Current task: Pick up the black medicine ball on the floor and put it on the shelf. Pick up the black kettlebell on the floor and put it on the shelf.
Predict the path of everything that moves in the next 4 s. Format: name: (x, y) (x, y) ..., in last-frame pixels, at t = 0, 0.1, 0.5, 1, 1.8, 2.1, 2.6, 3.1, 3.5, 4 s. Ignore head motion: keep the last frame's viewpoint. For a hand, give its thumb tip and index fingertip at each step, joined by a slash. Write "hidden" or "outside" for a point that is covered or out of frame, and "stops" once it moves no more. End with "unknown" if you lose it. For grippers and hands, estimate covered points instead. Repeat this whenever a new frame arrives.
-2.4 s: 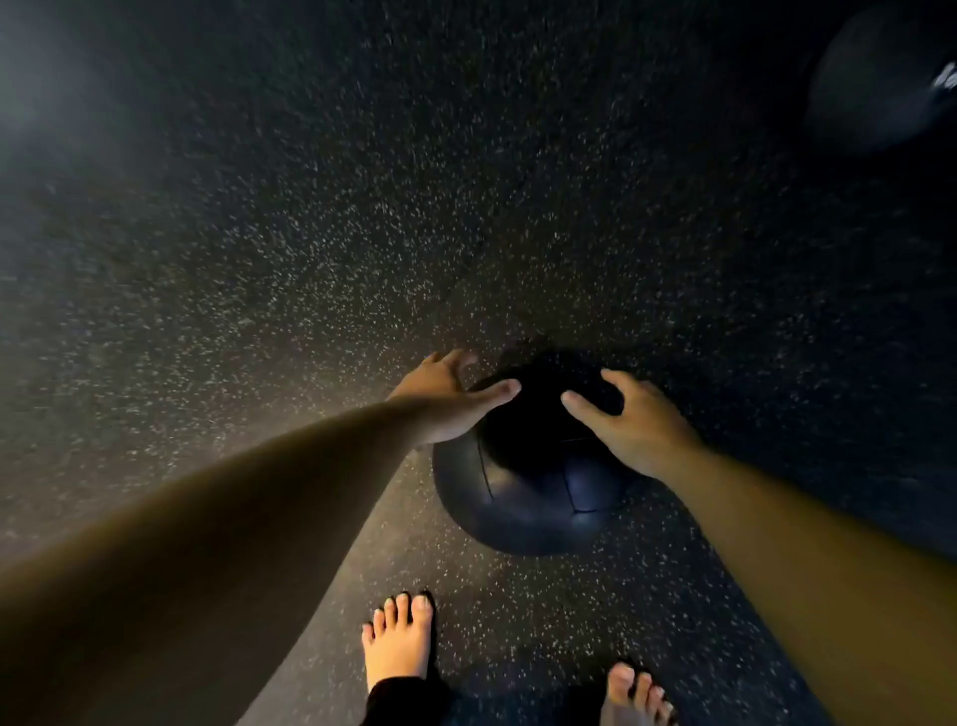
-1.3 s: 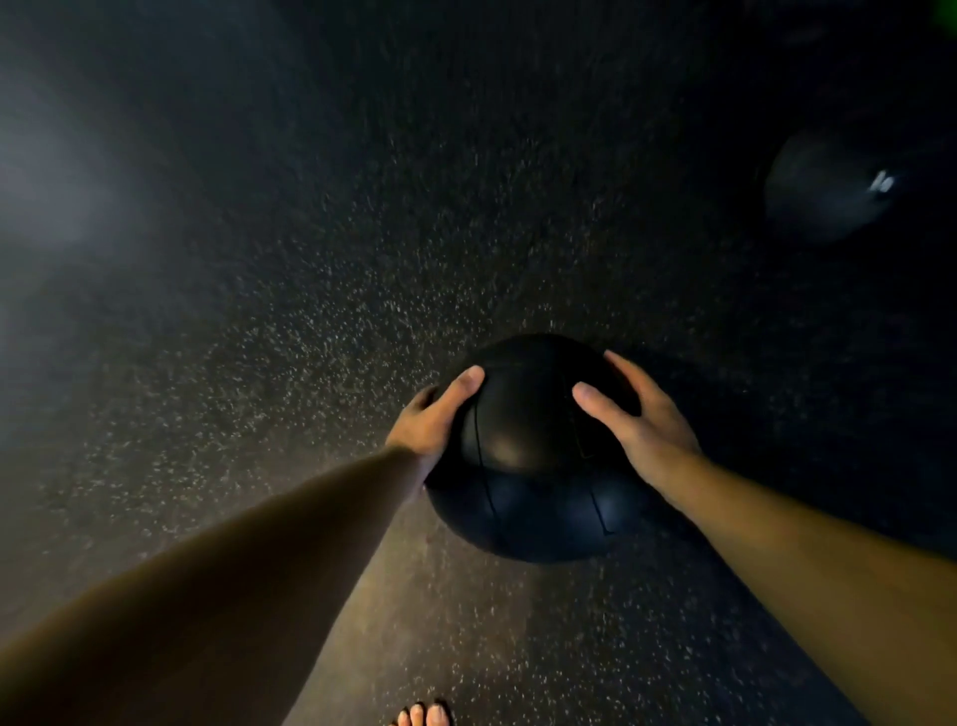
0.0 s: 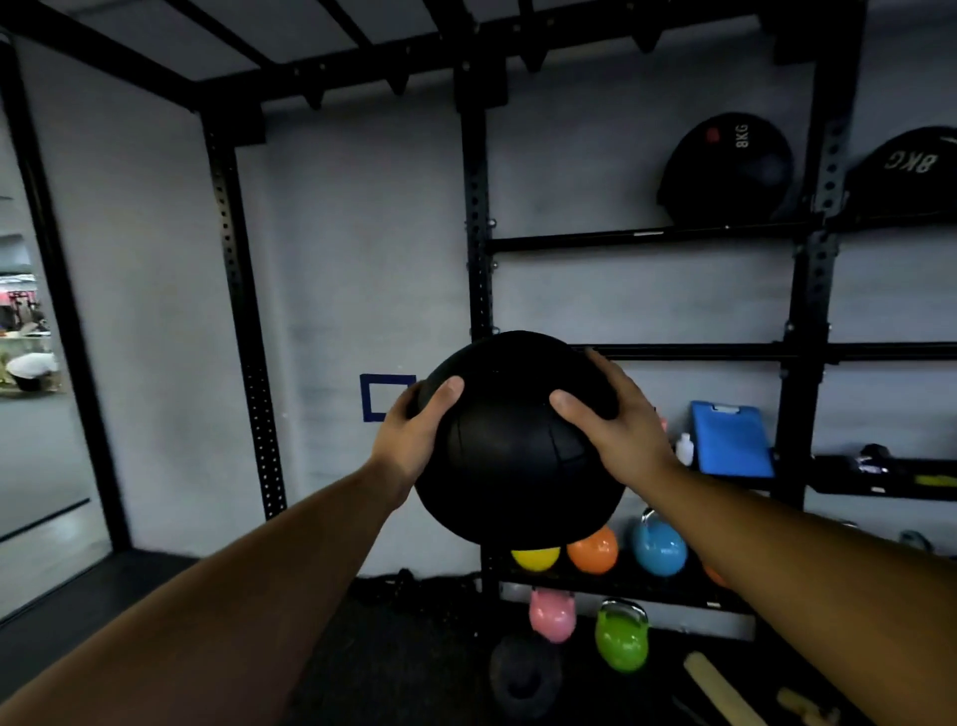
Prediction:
black leather medicine ball: (519, 440) (528, 416) (530, 344) (544, 269) (520, 194) (521, 207) (519, 207) (524, 218) (534, 224) (534, 224)
left hand: (460, 380)/(451, 384) (474, 361)/(461, 367) (495, 300)/(489, 307) (515, 237)/(505, 241) (500, 171)/(495, 166) (513, 195)/(502, 175) (508, 196)/(500, 177) (514, 215)/(509, 206) (536, 281)/(529, 282) (529, 376)/(515, 375)
right hand: (560, 394)/(584, 343) (565, 372)/(584, 328) (555, 313)/(577, 284) (564, 246)/(581, 219) (531, 182)/(553, 154) (535, 165)/(547, 165) (512, 201)/(526, 176) (534, 215)/(550, 197) (572, 276)/(580, 274) (609, 370)/(616, 373)

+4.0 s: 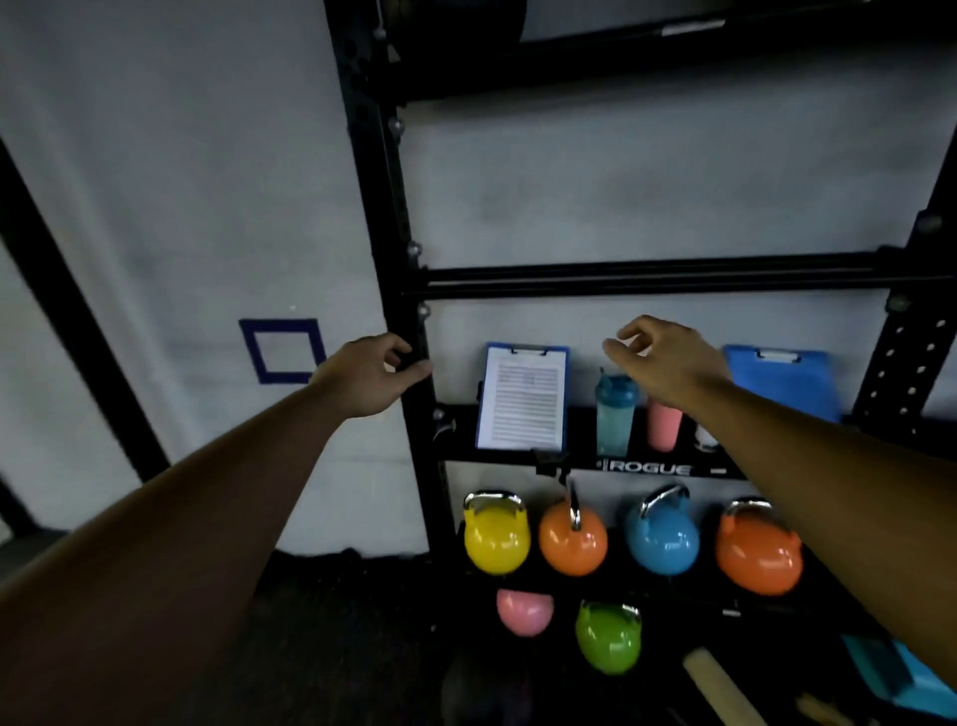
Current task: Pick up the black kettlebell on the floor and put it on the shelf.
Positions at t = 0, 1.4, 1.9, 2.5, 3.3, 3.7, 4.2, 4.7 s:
black 6KG kettlebell ball with handle: (486, 693) (486, 693) (486, 693) (486, 693) (492, 691) (489, 670) (491, 698) (508, 699)
left hand: (430, 361)/(409, 353) (445, 625)/(434, 595) (455, 624)/(444, 608) (448, 669)/(441, 661) (449, 682)/(444, 679) (453, 683)/(447, 677) (447, 665)/(440, 663) (487, 625)/(482, 624)
right hand: (603, 340)/(617, 340) (504, 625)/(522, 614) (490, 623)/(500, 617) (487, 699)/(492, 698) outside (479, 715)/(484, 709) (486, 698)/(482, 691) (507, 702)/(511, 683)

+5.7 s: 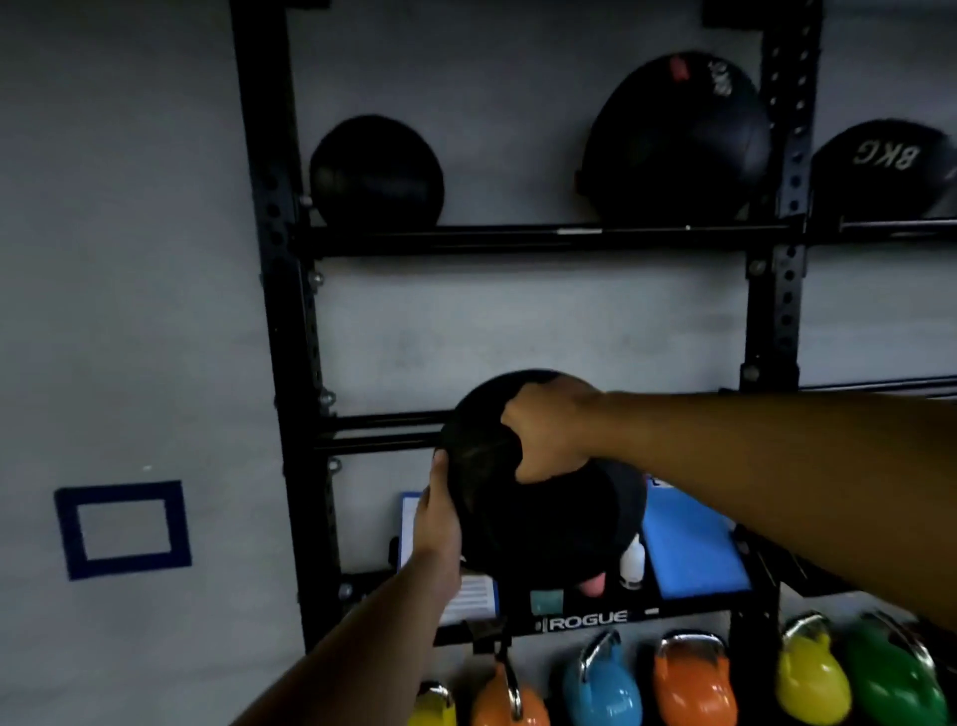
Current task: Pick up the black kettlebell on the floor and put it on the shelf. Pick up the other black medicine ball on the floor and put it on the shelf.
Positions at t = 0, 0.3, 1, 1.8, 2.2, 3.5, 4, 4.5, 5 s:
black 6KG kettlebell ball with handle: (541, 479) (491, 349) (407, 377) (406, 387) stops
left hand: (442, 438)/(464, 464) (400, 317)/(409, 343) (385, 350)/(361, 321) (375, 348)/(366, 331) (375, 376)/(364, 373) outside outside outside outside
right hand: (516, 467)/(527, 436) (476, 348)/(494, 326) (391, 336)/(396, 331) (390, 342)/(392, 320) (454, 376)/(466, 358) outside unknown

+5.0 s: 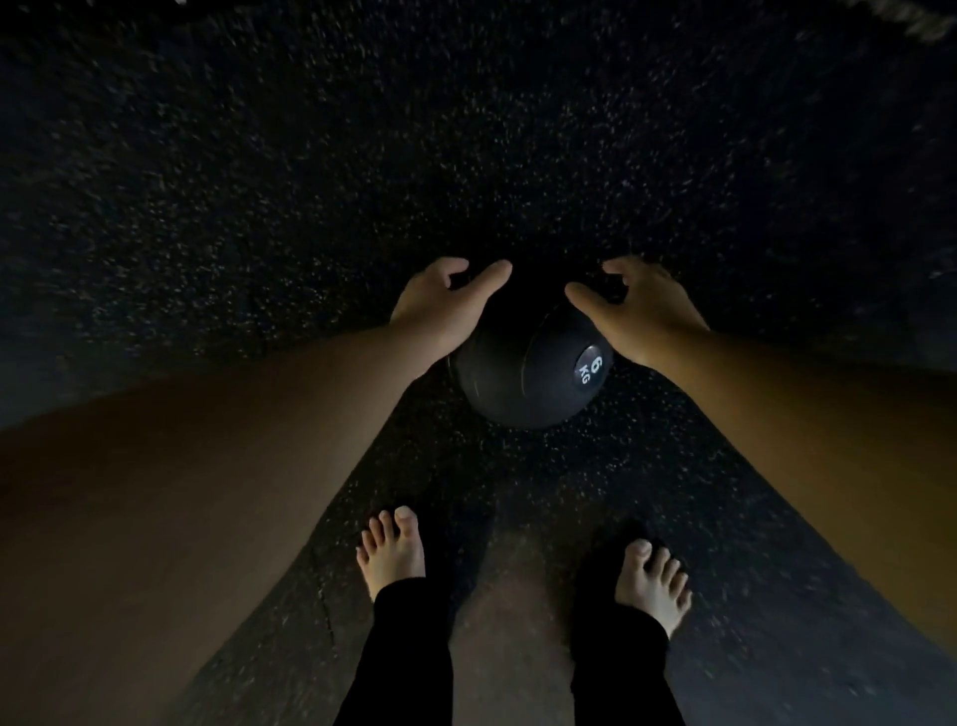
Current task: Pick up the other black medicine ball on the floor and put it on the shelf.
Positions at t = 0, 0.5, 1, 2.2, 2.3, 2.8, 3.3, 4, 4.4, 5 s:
small black 6KG rubber medicine ball: (531, 349) (529, 351) (533, 359) (509, 339) (508, 338) (433, 198) hidden hidden hidden hidden
left hand: (509, 258)/(473, 262) (505, 264)/(478, 280) (504, 277)/(472, 296) (444, 269)/(460, 307) (443, 269)/(461, 308) outside/(328, 135) unknown
right hand: (565, 283)/(600, 264) (539, 277)/(571, 270) (538, 288)/(572, 274) (522, 267)/(541, 260) (523, 265)/(537, 259) outside/(485, 13) unknown

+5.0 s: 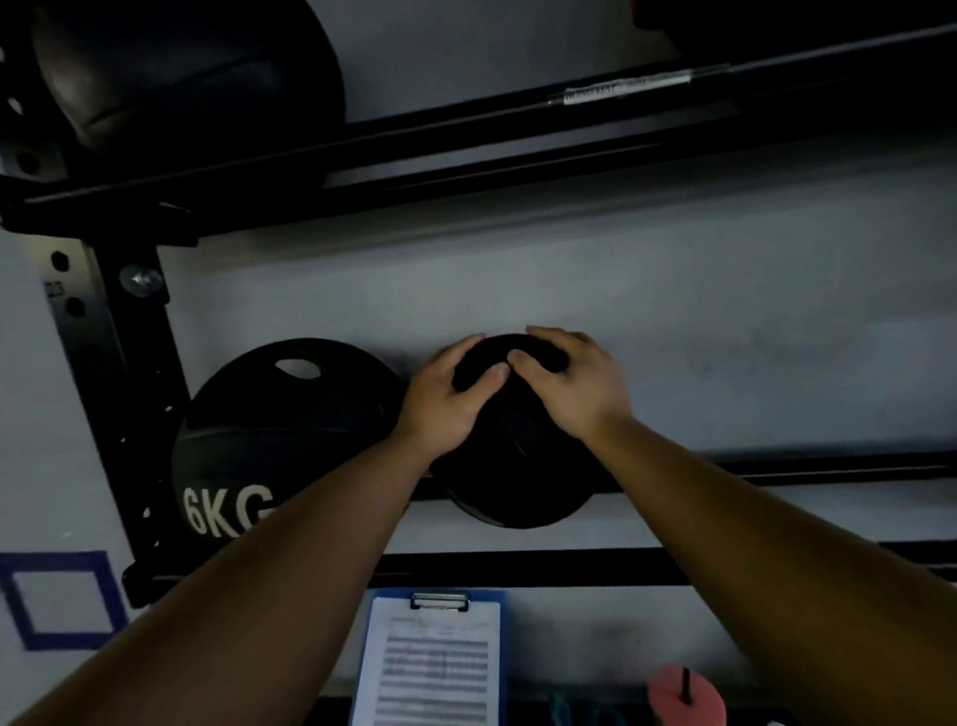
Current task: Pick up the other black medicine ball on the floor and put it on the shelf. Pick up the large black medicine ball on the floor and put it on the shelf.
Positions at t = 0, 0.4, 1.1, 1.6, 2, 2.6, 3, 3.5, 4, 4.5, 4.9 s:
small black 6KG rubber medicine ball: (520, 431) (521, 452) (526, 443) stops
left hand: (506, 372)/(489, 341) (501, 447)/(479, 393) unknown
right hand: (517, 352)/(528, 329) (528, 412)/(548, 358) unknown

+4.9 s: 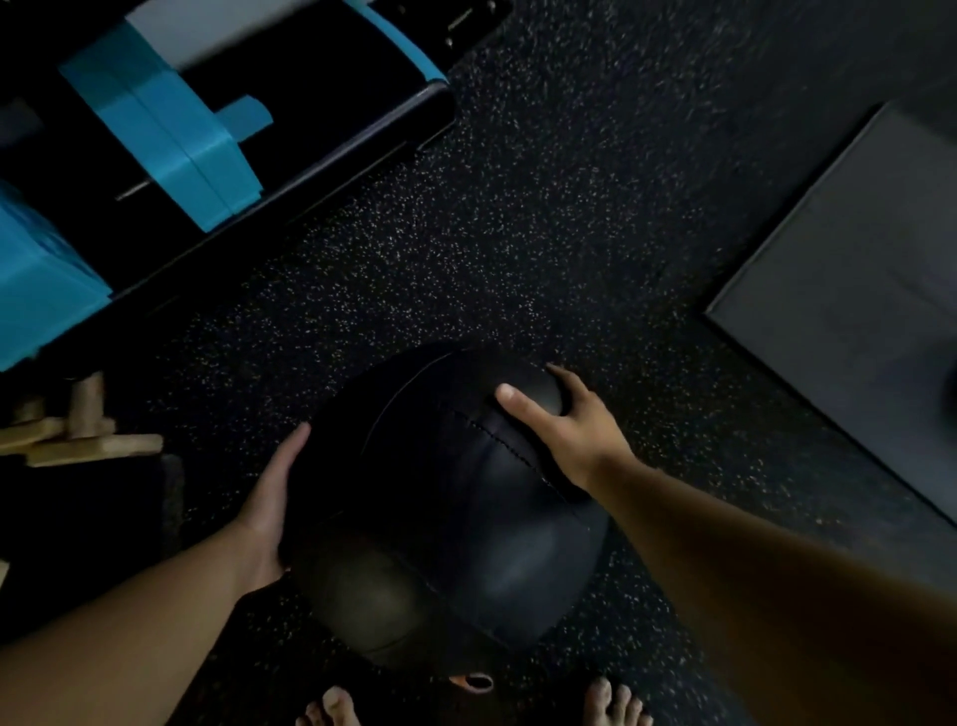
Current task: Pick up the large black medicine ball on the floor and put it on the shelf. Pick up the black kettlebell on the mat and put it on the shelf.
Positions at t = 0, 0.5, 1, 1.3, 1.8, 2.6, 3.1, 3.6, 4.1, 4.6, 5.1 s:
large black 4KG medicine ball with orange tab: (446, 506) (204, 428) hidden hidden hidden hidden hidden hidden hidden hidden hidden
left hand: (315, 425)/(352, 462) outside unknown
right hand: (502, 390)/(545, 362) outside unknown

